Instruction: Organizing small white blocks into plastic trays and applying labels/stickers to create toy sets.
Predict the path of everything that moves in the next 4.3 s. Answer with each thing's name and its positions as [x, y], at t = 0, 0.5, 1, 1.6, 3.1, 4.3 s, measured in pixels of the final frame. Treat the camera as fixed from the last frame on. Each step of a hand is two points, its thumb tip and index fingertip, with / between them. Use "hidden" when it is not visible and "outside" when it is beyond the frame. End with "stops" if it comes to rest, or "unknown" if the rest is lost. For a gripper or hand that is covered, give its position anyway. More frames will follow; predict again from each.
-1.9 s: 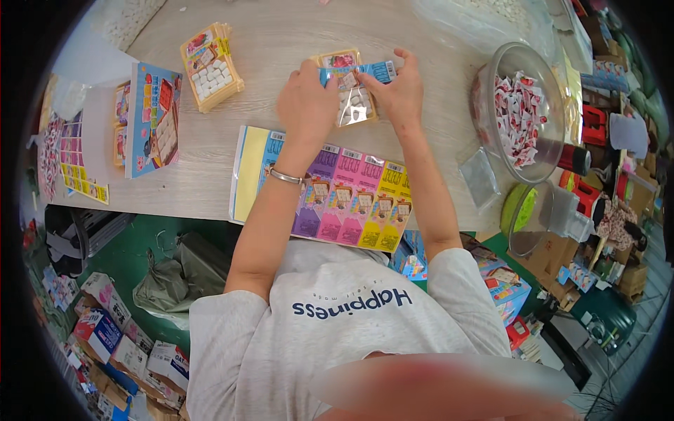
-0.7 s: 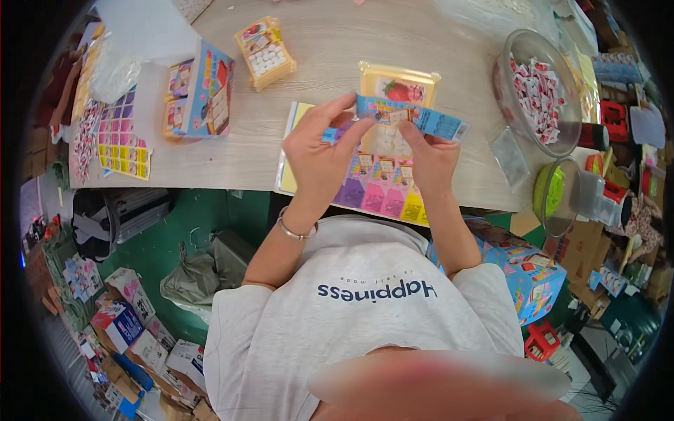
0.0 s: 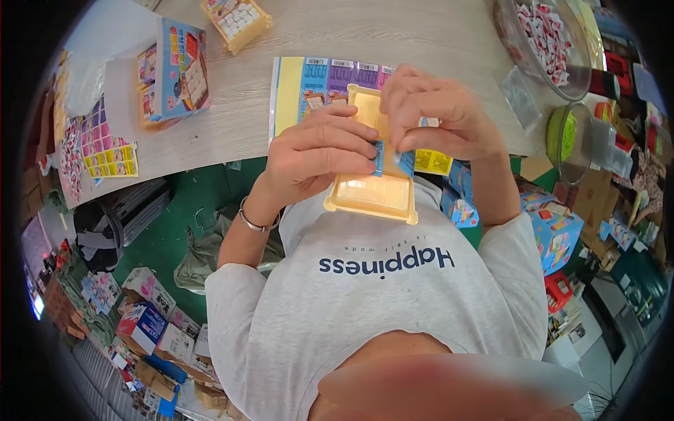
yellow tray filled with white blocks: [377, 156] [372, 159] [293, 19] outside [143, 64] [170, 35]
blue label sticker: [390, 160] [389, 165] [286, 12] outside hidden hidden
stack of labelled yellow trays: [237, 19] [237, 19] [237, 19] outside [148, 68] [171, 39]
blue display box with white lid: [168, 76] [168, 76] [168, 76] [168, 76] [167, 86] [176, 64]
left hand: [360, 166]/[373, 167] [360, 181]/[366, 173] [234, 37]/[236, 20] outside [134, 104]/[138, 94] [173, 49]/[149, 21]
right hand: [396, 157]/[399, 147] [399, 133]/[404, 110] [290, 19]/[289, 14] outside [123, 56]/[145, 26] [181, 52]/[204, 48]

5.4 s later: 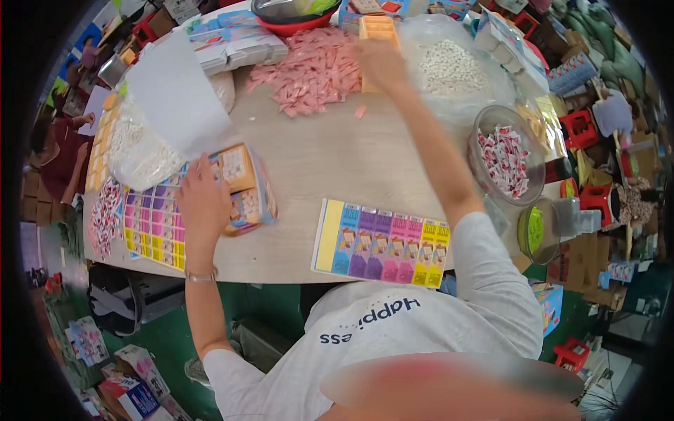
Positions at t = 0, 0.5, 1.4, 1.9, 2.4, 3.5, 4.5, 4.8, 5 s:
empty yellow compartment tray: [378, 32] [400, 12] [419, 171] [419, 171] [419, 171] [419, 171] [419, 171] [416, 156] [416, 147]
empty yellow compartment tray: hidden [370, 33] [373, 27] [353, 169] [348, 174] [348, 174] [351, 163] stops
empty yellow compartment tray: hidden hidden hidden [372, 35] [380, 145] [384, 155] stops
empty yellow compartment tray: hidden hidden hidden hidden [370, 39] [305, 163] [316, 148] stops
empty yellow compartment tray: hidden hidden hidden hidden hidden hidden [446, 177] [439, 167] [440, 158]
left hand: [226, 181]/[208, 154] [357, 35]/[350, 34] [356, 27]/[347, 24] [340, 172]/[332, 176] [357, 42]/[346, 44] [295, 176]/[287, 181] [403, 187]/[402, 151] [402, 189]/[399, 155] [393, 178]/[385, 143]
right hand: [345, 61]/[345, 56] [403, 39]/[404, 38] [402, 68]/[399, 61] [385, 38]/[387, 37] [390, 166]/[392, 166] [371, 41]/[376, 44] [438, 198]/[440, 179] [420, 181]/[427, 156] [418, 167]/[431, 144]

